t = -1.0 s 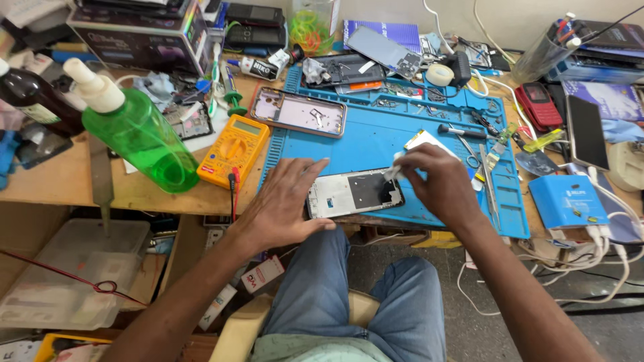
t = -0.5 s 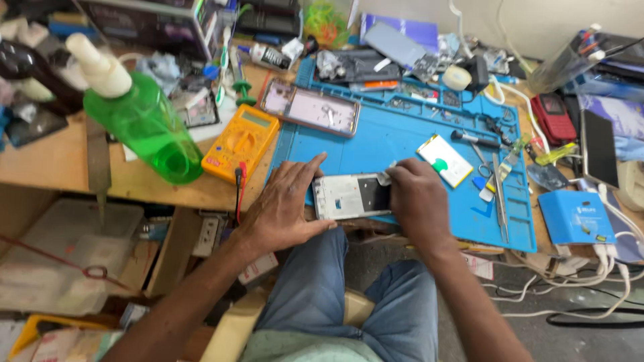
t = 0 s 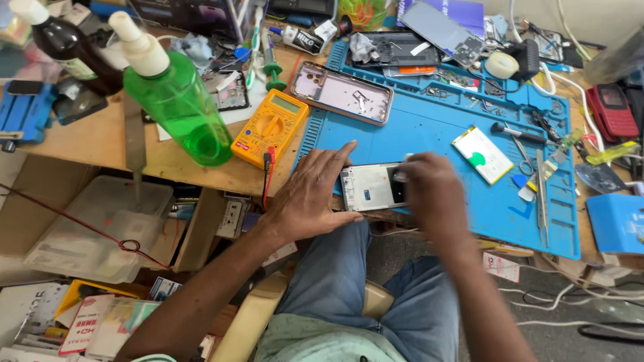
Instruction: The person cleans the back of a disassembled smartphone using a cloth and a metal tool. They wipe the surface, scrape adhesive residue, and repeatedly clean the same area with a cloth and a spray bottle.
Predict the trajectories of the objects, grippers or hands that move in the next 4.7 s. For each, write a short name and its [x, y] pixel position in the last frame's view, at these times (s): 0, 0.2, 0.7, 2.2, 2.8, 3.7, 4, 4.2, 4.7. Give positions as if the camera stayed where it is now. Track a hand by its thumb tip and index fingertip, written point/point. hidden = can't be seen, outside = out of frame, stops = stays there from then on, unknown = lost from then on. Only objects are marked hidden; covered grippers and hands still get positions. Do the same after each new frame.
disassembled smartphone frame: [383, 187] [392, 184] [391, 184] [384, 189] [390, 189] [394, 177] stops
small crumpled white cloth: [401, 174] [374, 226] [363, 204] [397, 201] [483, 212] [436, 191] [433, 187] [432, 193] [435, 197]
left hand: [356, 220]/[349, 141] [354, 222]/[352, 140] [355, 223]/[351, 143] [354, 224]/[353, 145] [398, 225]/[417, 178] [400, 207]/[426, 183] stops
right hand: [405, 184]/[394, 176] [388, 209]/[372, 200] [386, 203]/[375, 193] [440, 213]/[430, 199] [495, 214]/[505, 198] [444, 184]/[451, 185] stops

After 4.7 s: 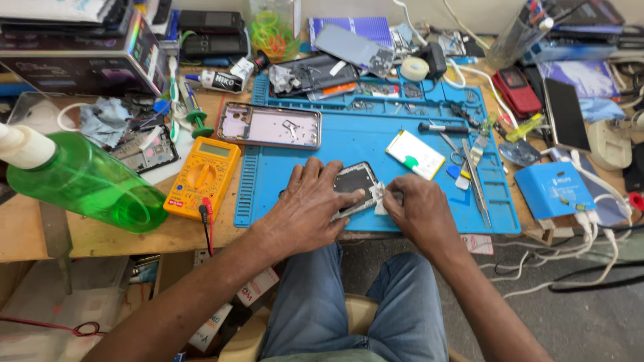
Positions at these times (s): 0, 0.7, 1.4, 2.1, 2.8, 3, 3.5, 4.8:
small crumpled white cloth: [380, 197] [419, 187] [377, 191] [407, 173] [443, 141] stops
slim metal scraping tool: [475, 181] [475, 181] [475, 181] [475, 181] [476, 166] [493, 166] [451, 261] [427, 207]
left hand: [341, 220]/[362, 193] [339, 220]/[362, 192] [341, 219]/[360, 193] [341, 220]/[361, 193] [344, 213]/[357, 181] [343, 209]/[350, 182] [417, 285]/[417, 278] [349, 216]/[362, 183]
right hand: [380, 184]/[387, 183] [419, 178]/[417, 174] [378, 185]/[387, 184] [412, 160]/[412, 157] [475, 198]/[489, 180] [492, 202]/[499, 178] [433, 290]/[435, 276] [393, 202]/[394, 188]

